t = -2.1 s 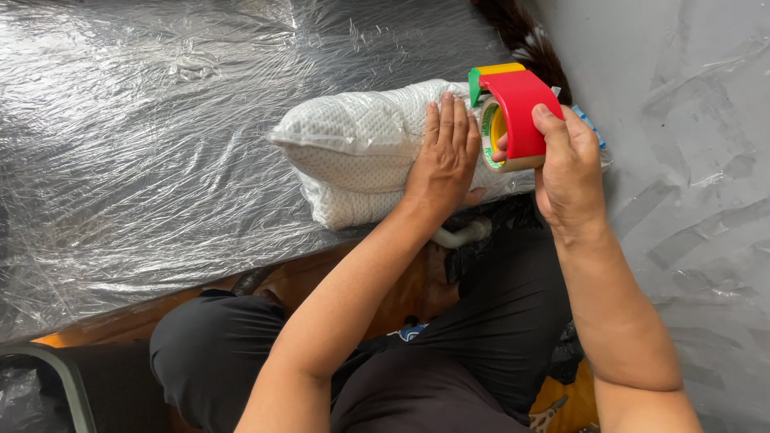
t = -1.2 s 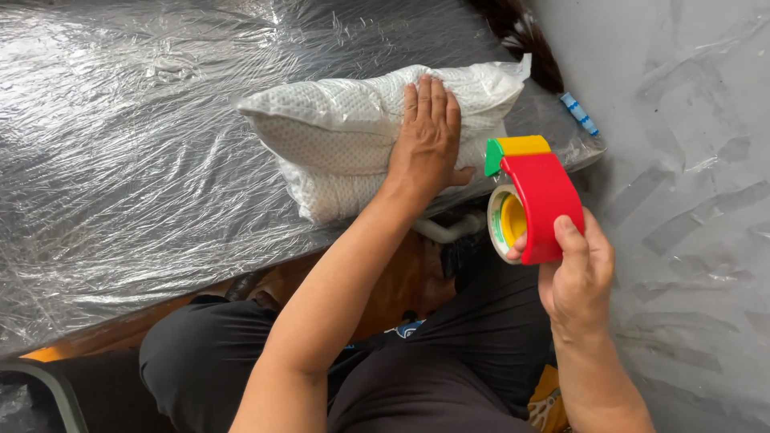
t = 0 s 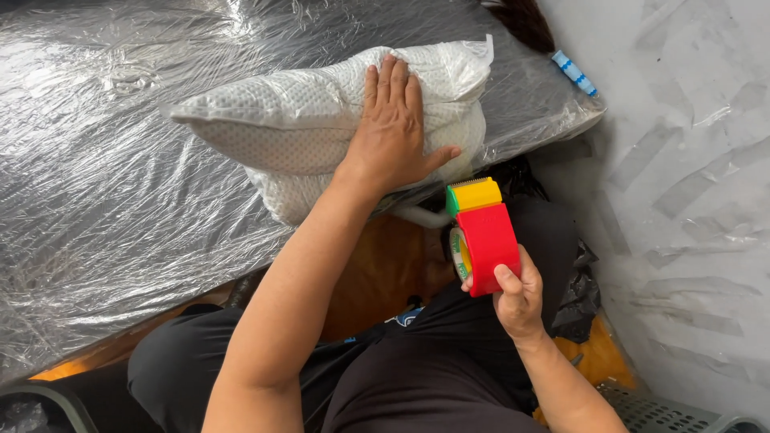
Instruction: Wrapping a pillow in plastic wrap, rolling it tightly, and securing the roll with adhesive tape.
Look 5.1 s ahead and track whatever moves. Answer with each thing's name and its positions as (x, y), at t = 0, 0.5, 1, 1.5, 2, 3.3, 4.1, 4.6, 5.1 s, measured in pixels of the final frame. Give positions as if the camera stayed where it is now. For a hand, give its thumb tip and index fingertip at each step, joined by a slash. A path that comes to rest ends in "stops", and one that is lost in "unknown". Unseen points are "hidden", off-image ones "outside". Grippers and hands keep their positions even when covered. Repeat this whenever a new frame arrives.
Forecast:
white pillow wrapped in plastic: (343, 126) (340, 128) (349, 140) (360, 164) (362, 165) (351, 137) (356, 142) (358, 111) (352, 122)
red and yellow tape dispenser: (482, 237) (474, 234) (469, 244) (469, 248) (468, 252) (568, 224) (531, 18) outside outside
left hand: (457, 147)/(408, 77) (452, 151)/(412, 77) (460, 182)/(434, 90) (461, 186)/(455, 134) (460, 181)/(456, 136) (443, 164)/(399, 59) (320, 236)/(250, 134) (350, 201)/(266, 151) (350, 211)/(274, 164)
right hand: (500, 268)/(487, 245) (490, 261)/(478, 245) (486, 264)/(469, 248) (472, 258)/(465, 266) (478, 241)/(469, 253) (627, 252)/(586, 233) (540, 34)/(530, 21) outside outside

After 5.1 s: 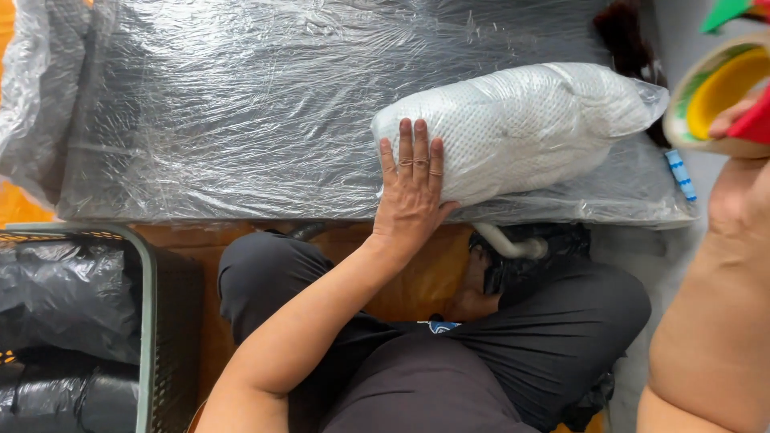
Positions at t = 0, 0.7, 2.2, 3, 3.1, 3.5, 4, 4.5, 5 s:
white pillow wrapped in plastic: (515, 132) (481, 139) (516, 126) (522, 134) (523, 133) (521, 135) (520, 137) (526, 148) (525, 154)
red and yellow tape dispenser: (728, 90) (498, 122) (484, 213) (500, 279) (497, 278) (493, 282) (483, 271) (479, 278) (475, 273)
left hand: (458, 204)/(437, 135) (465, 206)/(439, 134) (450, 167)/(436, 120) (461, 199)/(435, 113) (456, 201)/(435, 113) (451, 198)/(432, 112) (460, 201)/(430, 116) (480, 222)/(443, 144) (470, 221)/(448, 159)
right hand: outside/(746, 90) (540, 96)/(518, 84) (506, 228)/(490, 213) (513, 309)/(502, 292) (510, 308)/(500, 291) (503, 320)/(492, 298) (493, 303)/(481, 285) (487, 302)/(477, 291) (468, 280)/(463, 290)

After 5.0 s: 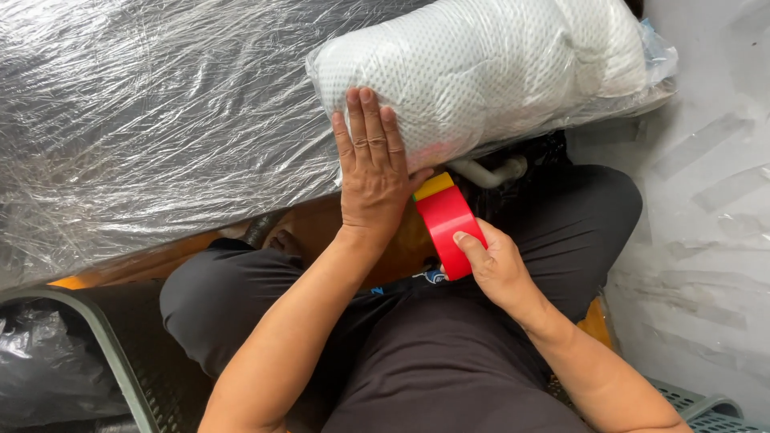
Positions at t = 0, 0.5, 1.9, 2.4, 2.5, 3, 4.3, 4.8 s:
white pillow wrapped in plastic: (475, 75) (473, 76) (476, 77) (467, 67) (466, 64) (464, 60) (459, 47) (452, 43)
red and yellow tape dispenser: (449, 225) (448, 223) (447, 214) (492, 236) (550, 211) (605, 58) (625, 73) (625, 73)
left hand: (431, 166)/(386, 104) (429, 167)/(387, 104) (434, 153)/(390, 100) (416, 163)/(365, 77) (415, 161)/(359, 72) (414, 158)/(368, 67) (390, 133)/outside (409, 148)/(361, 2)
right hand: (443, 235)/(440, 245) (449, 225)/(438, 237) (447, 179)/(442, 203) (522, 217)/(496, 222) (586, 198)/(556, 196) (598, 72)/(612, 77) (560, 13)/outside (659, 117)/(692, 90)

